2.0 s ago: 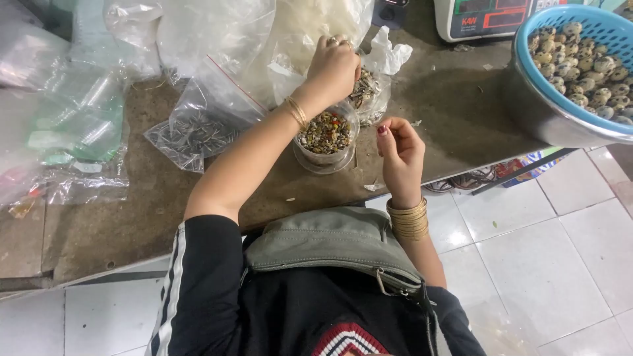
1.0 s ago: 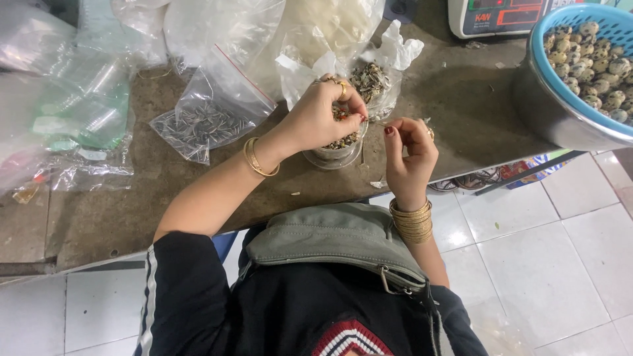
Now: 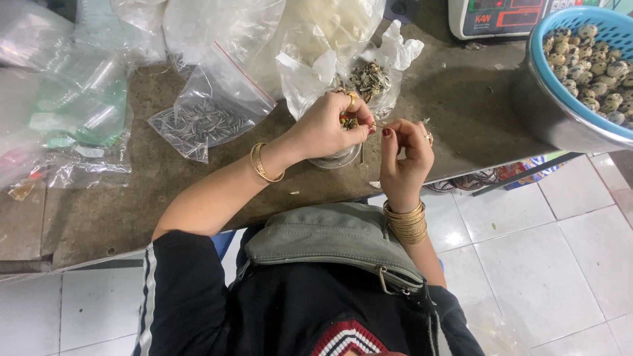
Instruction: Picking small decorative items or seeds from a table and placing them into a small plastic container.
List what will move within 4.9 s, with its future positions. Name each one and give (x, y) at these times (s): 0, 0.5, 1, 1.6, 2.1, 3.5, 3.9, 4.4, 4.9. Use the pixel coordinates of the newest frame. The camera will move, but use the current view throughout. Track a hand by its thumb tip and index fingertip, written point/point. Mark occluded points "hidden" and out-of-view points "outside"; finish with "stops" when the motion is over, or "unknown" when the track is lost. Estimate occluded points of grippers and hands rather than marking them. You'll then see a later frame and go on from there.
thin wooden pick: (380, 126) (381, 125) (384, 124) (380, 131) (354, 146) (355, 148) (356, 150) (362, 136) (363, 134)
left hand: (367, 131)/(370, 131) (368, 133)/(372, 133) (366, 135)/(374, 135) (361, 323)/(377, 315) (323, 86)/(315, 94) (314, 122)/(315, 134) (315, 124)/(317, 135) (342, 126)/(341, 129) (350, 129)/(346, 129)
right hand: (390, 128)/(388, 130) (392, 127)/(389, 130) (398, 127)/(395, 128) (392, 133)/(391, 141) (366, 148)/(364, 150) (368, 150)/(364, 153) (369, 154)/(365, 154) (375, 139)/(370, 138) (377, 136)/(373, 136)

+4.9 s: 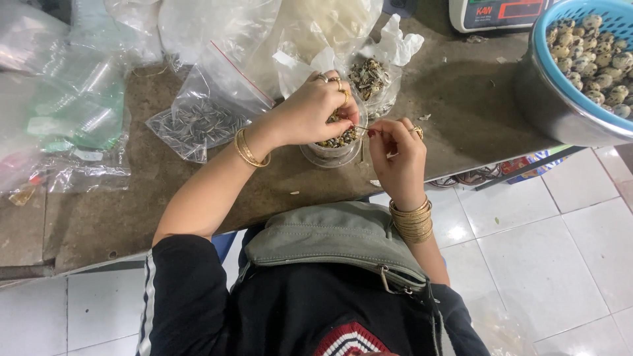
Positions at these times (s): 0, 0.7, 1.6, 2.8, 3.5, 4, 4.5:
thin wooden pick: (362, 129) (377, 120) (388, 119) (382, 123) stops
left hand: (349, 124)/(345, 124) (366, 118)/(367, 116) (366, 67)/(360, 68) (368, 125)/(372, 122) (370, 128)/(373, 128) stops
right hand: (376, 131)/(372, 131) (385, 125)/(381, 124) (400, 121)/(395, 121) (394, 124)/(391, 124) stops

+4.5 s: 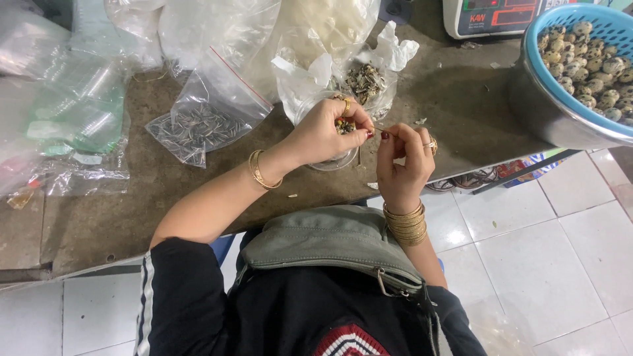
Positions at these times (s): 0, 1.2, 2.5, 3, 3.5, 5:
thin wooden pick: (379, 129) (355, 147) (363, 145) (361, 144) (363, 143) (362, 135)
left hand: (366, 135)/(370, 135) (324, 105)/(314, 105) (316, 120)/(315, 131) (314, 123)/(317, 132) (321, 109)/(325, 110) (354, 132)/(352, 130)
right hand: (391, 131)/(389, 131) (368, 149)/(365, 151) (379, 149)/(374, 150) (377, 147)/(371, 147) (379, 148)/(373, 147) (376, 138)/(372, 139)

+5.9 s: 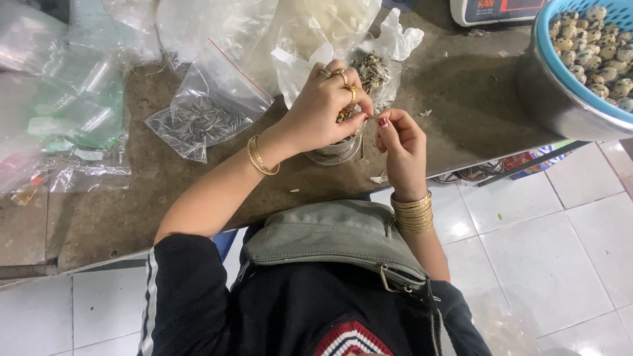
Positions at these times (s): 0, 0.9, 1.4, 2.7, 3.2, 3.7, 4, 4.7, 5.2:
thin wooden pick: (374, 117) (388, 114) (380, 116) (384, 118) (387, 114) (385, 120) (367, 131) stops
left hand: (365, 114)/(366, 113) (372, 87)/(377, 84) (365, 116)/(365, 113) (372, 118)/(373, 120) (370, 123)/(373, 122) (350, 309)/(375, 308) (310, 77)/(321, 71) (327, 99)/(320, 101) (329, 104)/(324, 107)
right hand: (382, 120)/(378, 120) (397, 117)/(393, 118) (390, 117)/(386, 120) (396, 119)/(394, 119) (400, 117)/(396, 117) (400, 121)/(394, 127) (380, 133)/(375, 133) (379, 134)/(373, 134) (379, 132)/(372, 128)

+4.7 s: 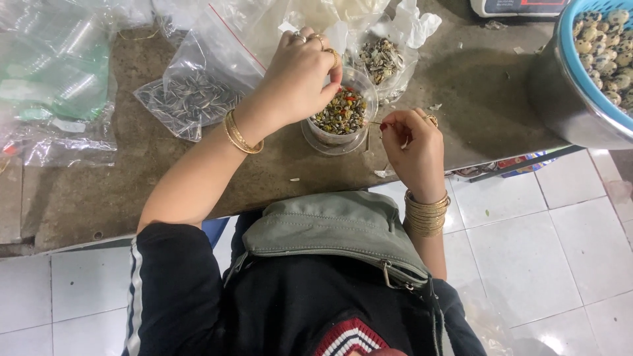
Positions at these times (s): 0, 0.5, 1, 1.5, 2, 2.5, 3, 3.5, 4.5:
left hand: (338, 86)/(331, 88) (339, 92)/(334, 94) (337, 93)/(335, 97) (331, 93)/(331, 97) (334, 95)/(332, 98) (335, 94)/(331, 98) (331, 87)/(335, 91) (331, 86)/(335, 86) (324, 89)/(328, 91)

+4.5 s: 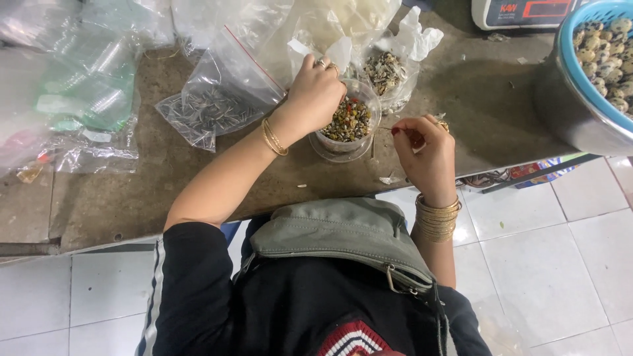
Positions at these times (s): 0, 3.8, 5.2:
thin wooden pick: (385, 128) (409, 132) (395, 132)
left hand: (330, 99)/(334, 101) (222, 236)/(179, 199) (331, 100)/(330, 111)
right hand: (400, 132)/(393, 131) (514, 210)/(512, 204) (411, 139)/(406, 137)

